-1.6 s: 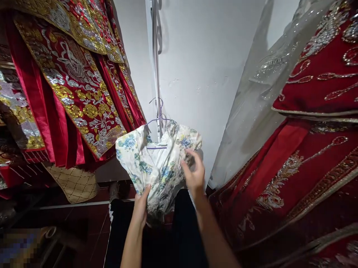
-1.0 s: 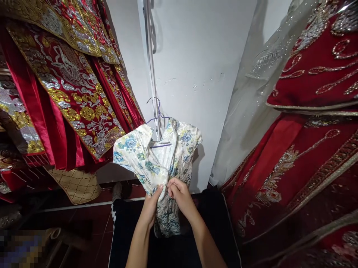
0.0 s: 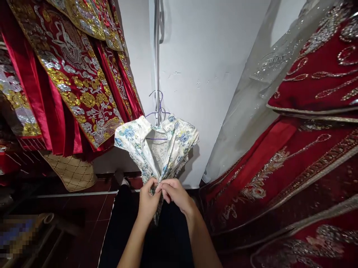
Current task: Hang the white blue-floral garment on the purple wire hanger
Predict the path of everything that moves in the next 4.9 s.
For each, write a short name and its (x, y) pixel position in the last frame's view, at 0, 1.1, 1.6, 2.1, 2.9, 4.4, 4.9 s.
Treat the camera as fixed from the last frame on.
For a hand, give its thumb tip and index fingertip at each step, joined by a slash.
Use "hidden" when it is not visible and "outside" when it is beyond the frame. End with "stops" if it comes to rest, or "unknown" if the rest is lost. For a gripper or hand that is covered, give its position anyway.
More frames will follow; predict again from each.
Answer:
white blue-floral garment: (158, 160) (162, 150) (169, 167) (164, 201) (150, 180) (163, 165) (166, 152)
purple wire hanger: (158, 121) (158, 121) (158, 121) (158, 121) (158, 121) (158, 121) (161, 110)
left hand: (162, 187)/(160, 190) (117, 123)/(119, 124) (148, 163)/(147, 162) (163, 165)/(167, 166) (135, 172)/(128, 178) (128, 126)/(128, 125) (141, 120)/(139, 120)
right hand: (163, 186)/(159, 193) (165, 159)/(164, 165) (173, 177)/(174, 186) (165, 181)/(152, 178) unknown

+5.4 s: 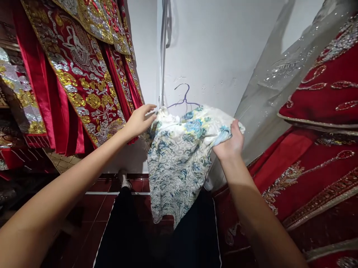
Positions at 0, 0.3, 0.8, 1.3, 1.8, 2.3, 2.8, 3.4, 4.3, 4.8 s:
white blue-floral garment: (180, 158) (167, 179) (144, 180) (150, 166) (163, 166) (158, 169) (156, 159) (161, 166) (162, 161) (159, 165)
purple wire hanger: (185, 105) (161, 124) (140, 134) (140, 122) (160, 123) (161, 127) stops
left hand: (158, 116)/(159, 109) (170, 137)/(167, 143) (139, 126)/(141, 132) (138, 113)/(137, 114) (150, 120)/(156, 113) (159, 168)/(158, 167) (166, 171)/(172, 166) (169, 178)/(168, 180) (161, 120)/(158, 124) (162, 136)/(159, 140)
right hand: (237, 118)/(217, 108) (171, 211)/(159, 167) (169, 143)/(162, 126) (169, 121)/(173, 125) (188, 126)/(191, 129) (185, 129)/(188, 128) (162, 178)/(161, 179) (167, 185)/(171, 195) (164, 180)/(168, 186) (162, 125)/(164, 131)

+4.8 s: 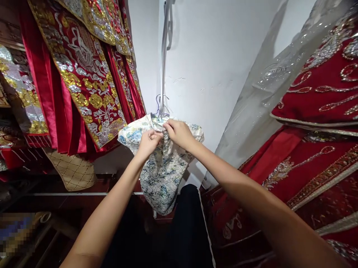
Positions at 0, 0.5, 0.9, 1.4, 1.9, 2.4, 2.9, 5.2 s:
white blue-floral garment: (162, 164) (166, 159) (160, 175) (157, 193) (163, 195) (162, 182) (155, 182) (159, 167)
left hand: (164, 136)/(161, 140) (157, 134)/(147, 123) (135, 145)/(134, 145) (170, 187)/(169, 187) (156, 188)/(146, 193) (155, 164)/(153, 163) (145, 165)/(147, 168) (136, 124)/(130, 122)
right hand: (164, 125)/(166, 131) (211, 138)/(207, 144) (194, 158)/(195, 158) (163, 152)/(152, 165) (169, 173)/(168, 169) (159, 150)/(150, 140) (168, 140)/(164, 138) (196, 137)/(187, 145)

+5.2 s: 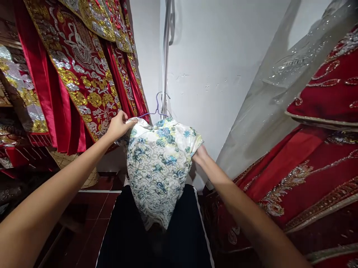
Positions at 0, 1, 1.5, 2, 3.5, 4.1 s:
white blue-floral garment: (160, 167) (153, 213) (162, 167) (153, 167) (161, 165) (158, 161)
purple wire hanger: (157, 115) (167, 148) (170, 118) (164, 121) stops
left hand: (136, 122)/(131, 120) (180, 135)/(184, 142) (147, 158)/(145, 152) (145, 171)/(148, 168) (161, 193)/(161, 190) (161, 188)/(161, 189)
right hand: (200, 135)/(190, 145) (161, 164)/(166, 144) (175, 131)/(190, 117) (169, 173)/(165, 176) (157, 192)/(155, 200) (169, 124)/(165, 127)

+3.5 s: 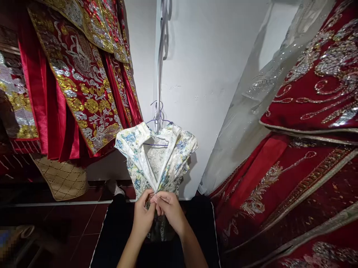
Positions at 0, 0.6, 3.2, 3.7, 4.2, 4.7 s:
left hand: (158, 197)/(157, 195) (157, 192)/(156, 194) (123, 142)/(121, 145) unknown
right hand: (154, 196)/(151, 205) (164, 130)/(161, 133) (167, 181)/(164, 188) (176, 184)/(172, 190) (172, 181)/(169, 188) (155, 160)/(159, 170)

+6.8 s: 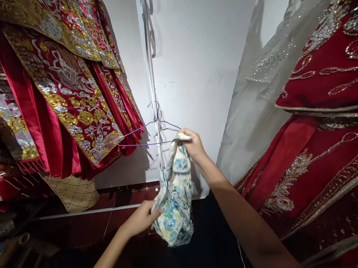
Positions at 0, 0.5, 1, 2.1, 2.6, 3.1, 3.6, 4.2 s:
white blue-floral garment: (175, 195) (157, 183) (153, 181) (166, 174) (165, 168) (155, 242) (158, 194) (165, 182)
purple wire hanger: (154, 132) (154, 132) (154, 132) (154, 132) (165, 108) (154, 174) (134, 145) (154, 131)
left hand: (165, 210)/(164, 215) (123, 163)/(123, 160) (134, 143)/(141, 136) (128, 134)/(125, 131) (133, 125)/(132, 117) (163, 179)/(165, 185) (126, 138)/(125, 136) (145, 153)/(144, 154)
right hand: (175, 142)/(172, 140) (176, 145)/(180, 149) (179, 147)/(178, 144) unknown

